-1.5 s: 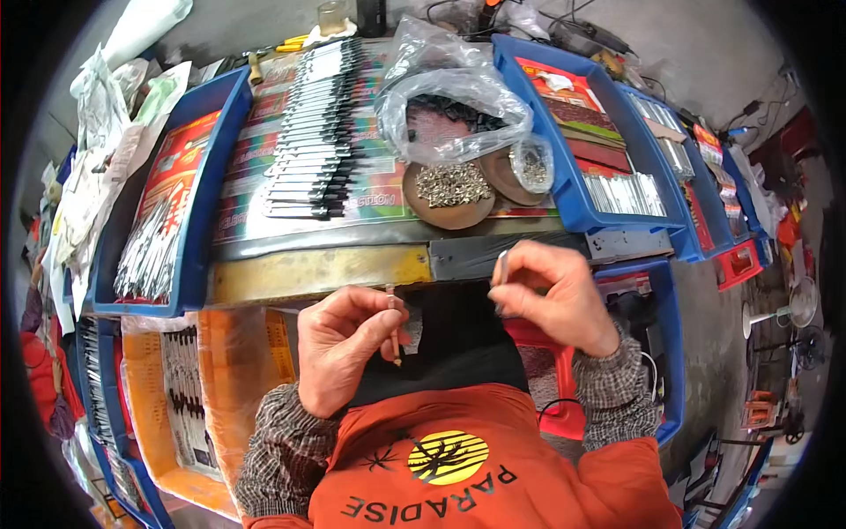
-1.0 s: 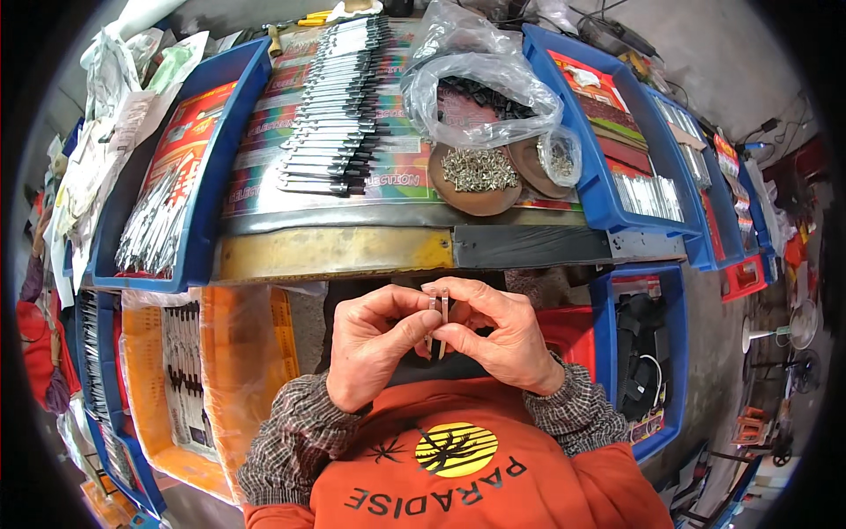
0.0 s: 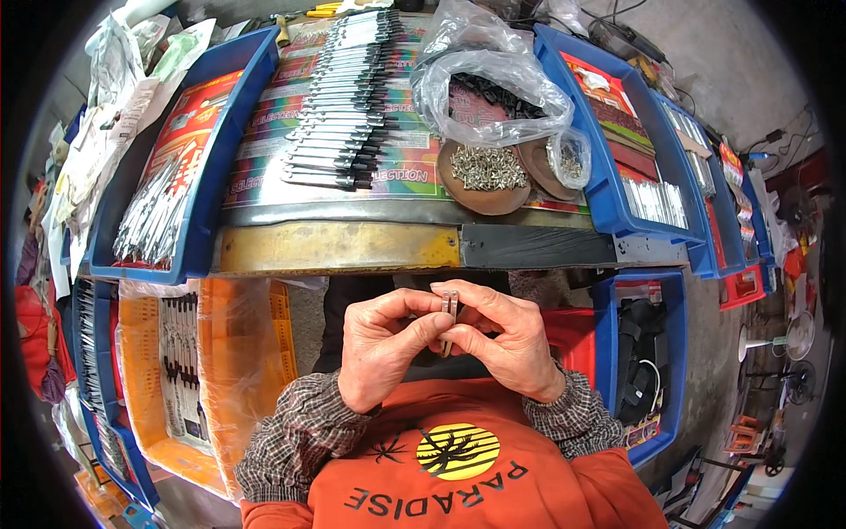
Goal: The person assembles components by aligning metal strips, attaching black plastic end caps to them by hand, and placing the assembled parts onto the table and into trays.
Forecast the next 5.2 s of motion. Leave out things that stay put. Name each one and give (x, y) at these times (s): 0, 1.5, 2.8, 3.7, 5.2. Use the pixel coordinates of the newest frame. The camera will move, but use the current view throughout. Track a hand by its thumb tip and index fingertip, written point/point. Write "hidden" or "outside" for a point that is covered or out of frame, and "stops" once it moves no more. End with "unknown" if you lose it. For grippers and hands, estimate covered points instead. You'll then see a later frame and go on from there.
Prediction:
silver metal strip: (446, 320) (444, 314) (444, 349) (456, 316) (412, 280)
silver metal strip: (452, 321) (451, 314) (449, 349) (460, 320) (415, 285)
left hand: (442, 317)/(447, 305) (441, 312)/(446, 300) (450, 347)/(453, 338) (446, 329)/(445, 314) (402, 293)/(403, 279)
right hand: (449, 330)/(438, 282) (448, 324)/(437, 275) (464, 331)/(457, 320) (467, 314)/(465, 300) (492, 101)/(498, 95)

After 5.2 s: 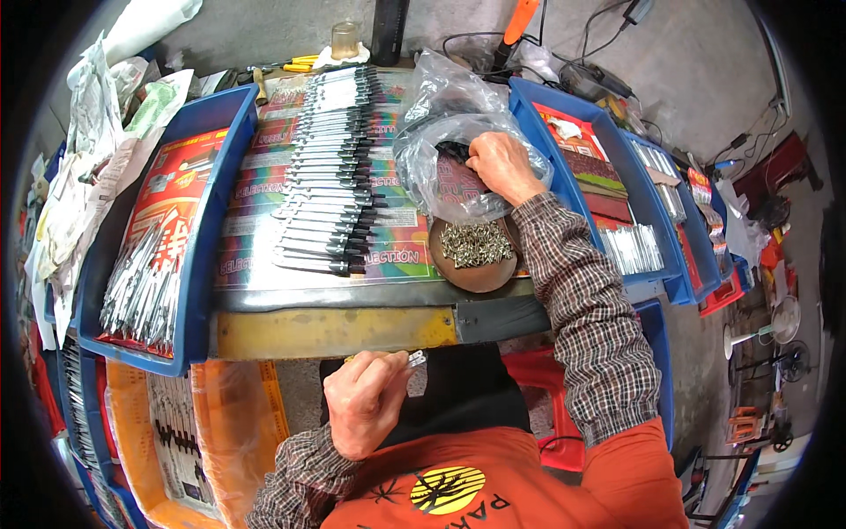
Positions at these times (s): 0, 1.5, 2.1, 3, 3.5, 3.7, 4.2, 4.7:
silver metal strip: (412, 358) (448, 391) (444, 394) hidden hidden (435, 428) hidden hidden
silver metal strip: (415, 362) (450, 396) (447, 399) hidden hidden (436, 430) hidden hidden
black plastic end cap: hidden (469, 377) (463, 383) (451, 398) (450, 412) (452, 418) stops
left hand: (403, 370)/(404, 359) (431, 401)/(438, 393) (433, 404)/(441, 394) (429, 411)/(433, 402) (432, 424)/(435, 414) (432, 430)/(435, 419) (439, 437)/(439, 423) (437, 435)/(440, 424)
right hand: (470, 162)/(475, 155) (474, 378)/(466, 364) (468, 382)/(459, 369) (453, 401)/(447, 386) (450, 420)/(446, 403) (452, 426)/(448, 406) (458, 429)/(452, 415) (455, 430)/(449, 417)

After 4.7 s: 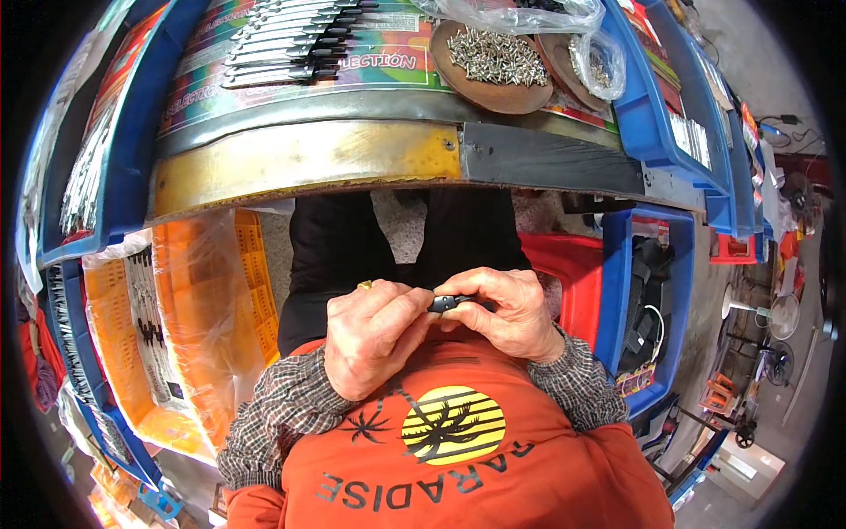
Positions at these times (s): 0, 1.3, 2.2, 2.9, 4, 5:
black plastic end cap: (444, 303) (437, 261) (414, 246) (427, 256) hidden hidden
left hand: (424, 317)/(428, 301) (410, 275)/(416, 261) (392, 257)/(394, 243) (401, 268)/(404, 255) (405, 282)/(414, 261) (418, 268)/(426, 245)
right hand: (447, 313)/(441, 293) (506, 209)/(517, 174) (502, 131)/(518, 96) (471, 221)/(478, 207) (450, 285)/(441, 251) (439, 246)/(439, 242)

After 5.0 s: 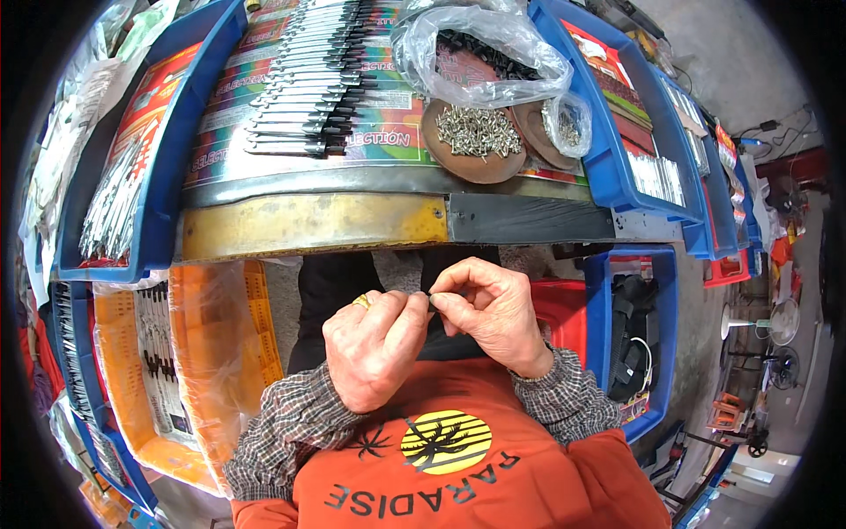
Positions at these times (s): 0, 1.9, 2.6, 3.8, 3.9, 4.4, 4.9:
black plastic end cap: hidden (413, 289) (426, 298) stops
left hand: (415, 316)/(421, 296) (394, 303)/(396, 291) (409, 317)/(408, 299) stops
right hand: (432, 297)/(432, 294) (481, 188)/(488, 182) (440, 300)/(446, 289) (438, 297)/(446, 291) (439, 296)/(447, 290) (439, 301)/(443, 289) (436, 306)/(437, 291)

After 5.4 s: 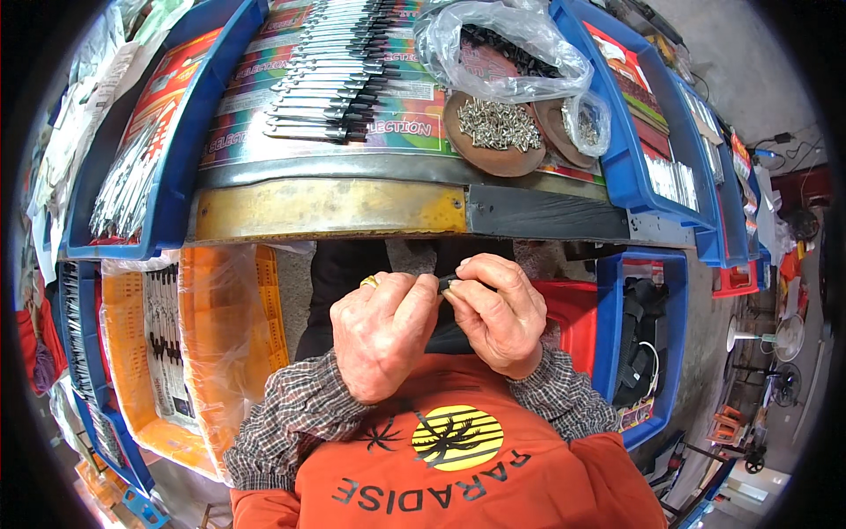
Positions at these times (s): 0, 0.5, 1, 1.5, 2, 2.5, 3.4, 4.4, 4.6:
black plastic end cap: (444, 283) (446, 281) (447, 284) (443, 287) (440, 287) (436, 284) (330, 50) outside outside
left hand: (427, 302)/(432, 280) (424, 299)/(432, 278) (423, 304)/(429, 281) (422, 302)/(428, 285) (418, 304)/(424, 288) (420, 301)/(427, 284) (306, 62)/(315, 48) (359, 3)/outside (358, 3)/outside
right hand: (450, 291)/(462, 285) (447, 284)/(443, 273) (455, 279)/(441, 272) (445, 286)/(443, 271) (449, 287)/(438, 279) (440, 274)/(440, 276) (488, 239)/(481, 230) (479, 276)/(480, 262) (480, 275)/(481, 261)

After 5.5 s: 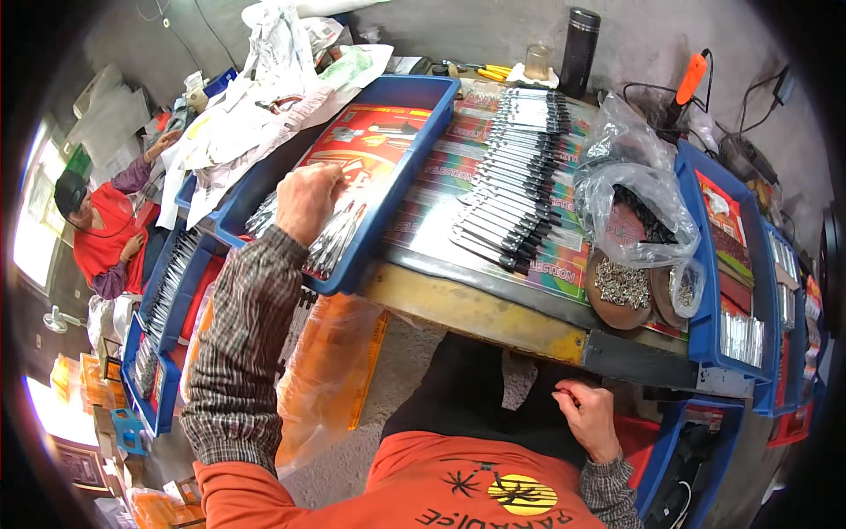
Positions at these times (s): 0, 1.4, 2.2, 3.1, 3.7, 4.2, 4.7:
silver metal strip: hidden hidden (419, 248) (544, 369) (549, 398) stops
silver metal strip: hidden hidden hidden (684, 376) (570, 406) (558, 407) (556, 407)
left hand: (341, 181)/(336, 183) (301, 160)/(302, 152) (410, 261)/(417, 251) (542, 374)/(550, 360) (552, 399)/(555, 389) (556, 407)/(555, 403) (553, 406)/(555, 405)
right hand: (560, 393)/(561, 387) (696, 375)/(701, 366) (722, 327)/(726, 308) (680, 373)/(685, 372) (558, 418)/(568, 374) (545, 417)/(558, 373) (546, 416)/(556, 373)

